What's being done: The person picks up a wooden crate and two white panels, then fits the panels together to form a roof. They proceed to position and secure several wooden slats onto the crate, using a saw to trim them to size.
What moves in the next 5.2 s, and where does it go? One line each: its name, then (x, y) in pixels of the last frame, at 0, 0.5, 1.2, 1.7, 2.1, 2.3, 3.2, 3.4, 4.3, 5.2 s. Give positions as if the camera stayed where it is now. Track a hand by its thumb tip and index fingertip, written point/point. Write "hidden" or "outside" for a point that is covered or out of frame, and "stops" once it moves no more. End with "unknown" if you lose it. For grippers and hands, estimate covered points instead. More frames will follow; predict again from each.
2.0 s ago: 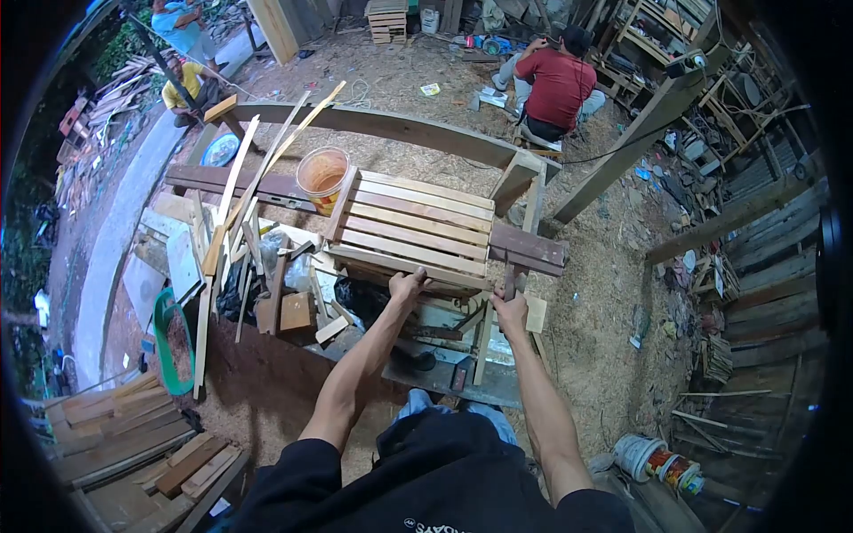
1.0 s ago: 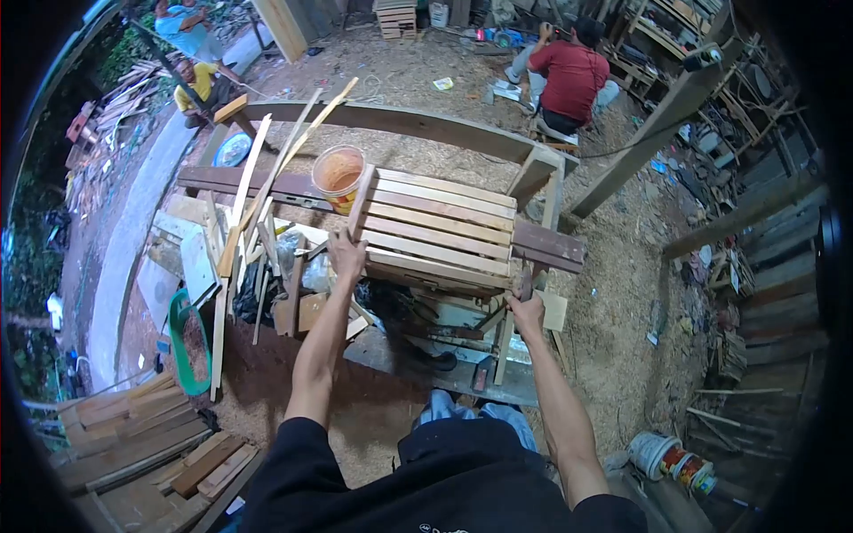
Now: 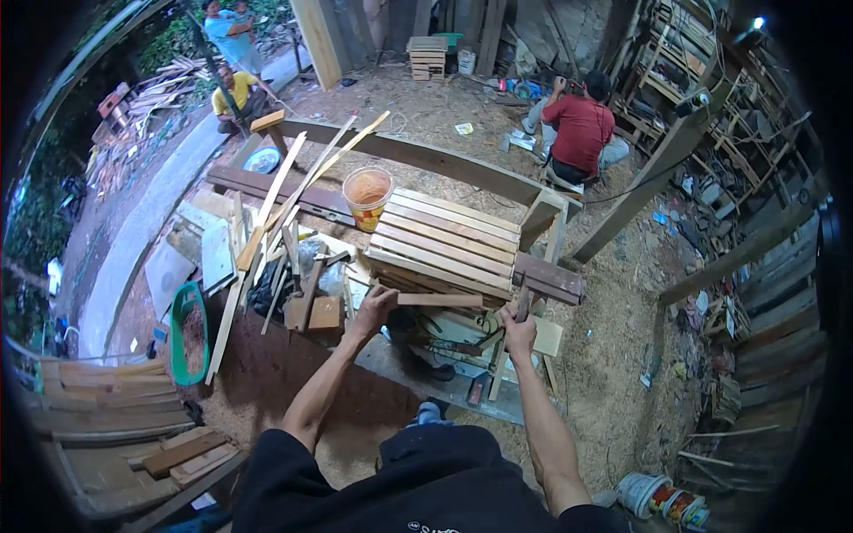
hand saw: (524, 302) (492, 349) (486, 287) (494, 282) (524, 275) (508, 251) (485, 232) (482, 237) (484, 243) (474, 234)
short reddish wooden slat: (437, 300) (419, 354) (432, 268) (439, 267) (439, 275) (439, 275) (433, 266) (433, 266) (431, 266) (373, 214)
long pale wooden slat: (437, 274) (437, 274) (437, 274) (437, 274) (437, 274) (437, 274) (437, 274) (437, 274) (437, 274) (447, 230)
left hand: (394, 302)/(397, 293) (370, 354)/(376, 344) (395, 258)/(400, 249) (401, 263)/(411, 251) (402, 261)/(412, 257) (404, 260)/(411, 256) (400, 261)/(405, 254) (399, 260)/(407, 251) (393, 256)/(400, 253) (361, 238)/(355, 237)
right hand: (505, 312)/(511, 315) (473, 355)/(478, 358) (465, 287)/(474, 285) (463, 283)/(486, 277) (485, 297)/(502, 286) (476, 290)/(490, 275) (475, 275)/(474, 268) (473, 281)/(473, 275) (477, 286)/(477, 273) (454, 268)/(462, 263)

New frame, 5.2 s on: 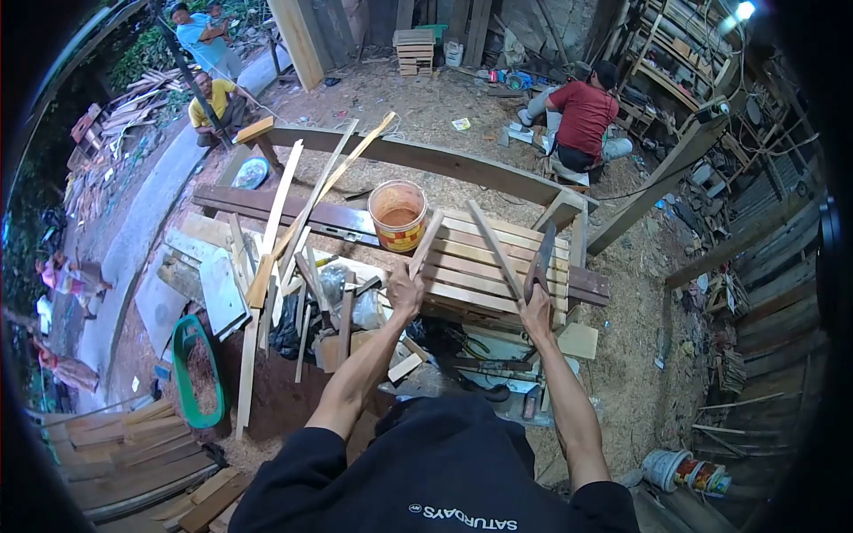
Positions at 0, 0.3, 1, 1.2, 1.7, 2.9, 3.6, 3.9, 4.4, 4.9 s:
hand saw: (541, 261) (542, 257) (600, 295) (596, 311) (579, 317) (588, 322) (595, 320) (592, 316) (584, 326) (582, 315)
long pale wooden slat: (496, 251) (500, 239) (575, 261) (570, 278) (564, 284) (520, 301) (506, 296) (502, 307) (493, 310) (493, 305)
left hand: (418, 274)/(410, 273) (434, 272)/(418, 266) (528, 291)/(524, 287) (556, 309)/(557, 308) (557, 330)/(554, 320) (520, 290)/(519, 294) (484, 285)/(482, 285) (435, 294)/(422, 289) (422, 292)/(418, 290) (418, 289)/(415, 286)
right hand: (523, 299)/(532, 293) (523, 290)/(533, 287) (574, 311)/(589, 308) (570, 327)/(582, 324) (565, 332)/(574, 330) (574, 343)/(579, 334) (582, 326)/(590, 327) (578, 323)/(584, 320) (569, 329)/(575, 333) (569, 321)/(573, 322)

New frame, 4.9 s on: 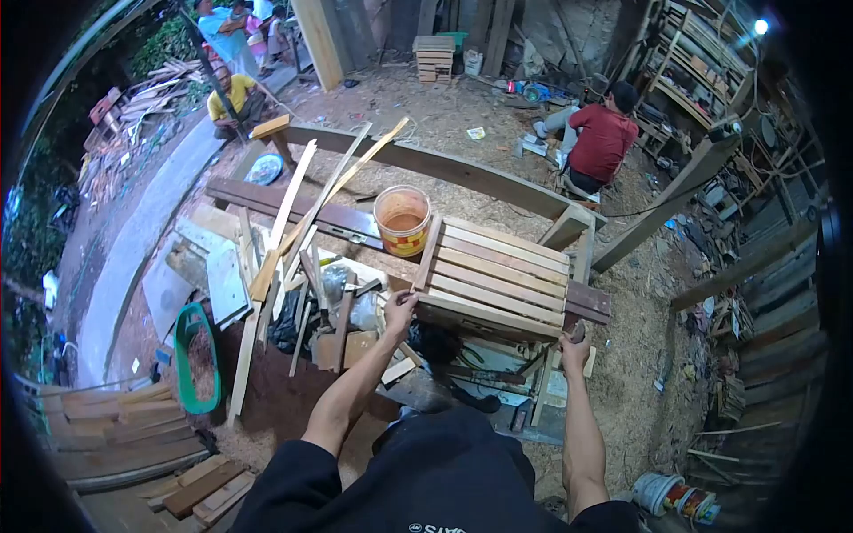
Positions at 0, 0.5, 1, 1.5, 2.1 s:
hand saw: (577, 332) (577, 331) (578, 329) (565, 377) (548, 393)
long pale wooden slat: (488, 316) (488, 314) (492, 315) (476, 355) (445, 404)
left hand: (414, 294)/(412, 291) (413, 290)/(412, 287) (412, 289)/(409, 286) (401, 322)/(401, 317) (408, 390)/(404, 389)
right hand: (563, 337)/(568, 338) (560, 335)/(566, 336) (562, 337)/(568, 340) (545, 388)/(556, 382) (524, 433)/(536, 421)

